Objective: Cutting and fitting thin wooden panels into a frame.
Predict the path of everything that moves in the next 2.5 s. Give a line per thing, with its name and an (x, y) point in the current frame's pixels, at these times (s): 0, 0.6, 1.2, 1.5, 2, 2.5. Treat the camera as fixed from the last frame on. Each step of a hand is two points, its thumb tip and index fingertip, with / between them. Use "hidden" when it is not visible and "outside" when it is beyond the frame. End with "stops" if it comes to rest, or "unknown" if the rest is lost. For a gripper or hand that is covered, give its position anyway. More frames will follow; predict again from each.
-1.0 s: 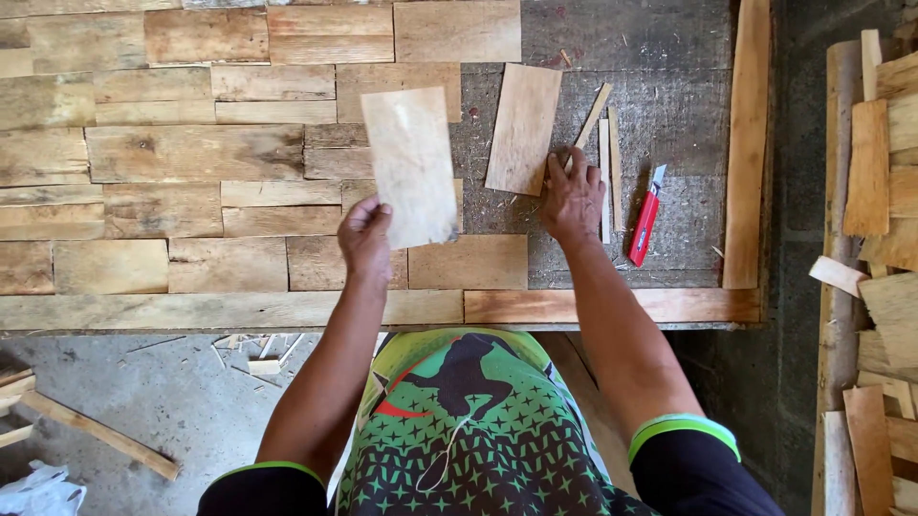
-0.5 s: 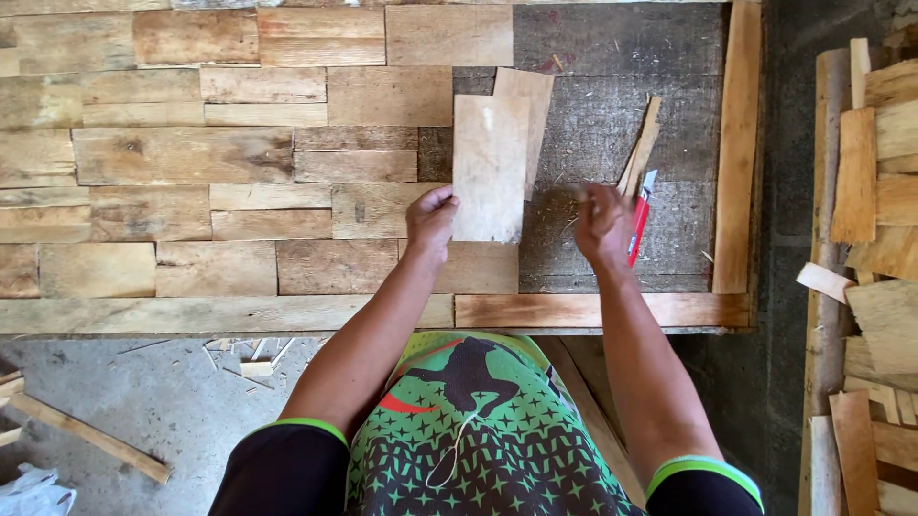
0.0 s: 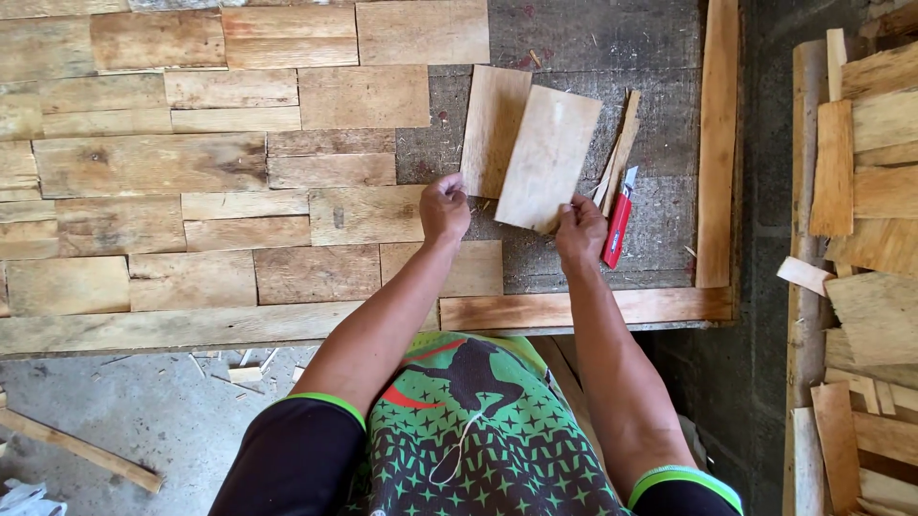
wide wooden panel with chipped end: (548, 159) (543, 153) (558, 150) (545, 151) (530, 152) (527, 145)
pale rectangular wooden panel: (493, 130) (489, 128) (502, 124) (454, 98) (435, 121) (400, 129)
left hand: (463, 191)/(464, 178) (469, 193)/(455, 168) (464, 181)/(461, 177) (432, 170)/(431, 166) (422, 190)/(418, 183) (395, 197)/(391, 194)

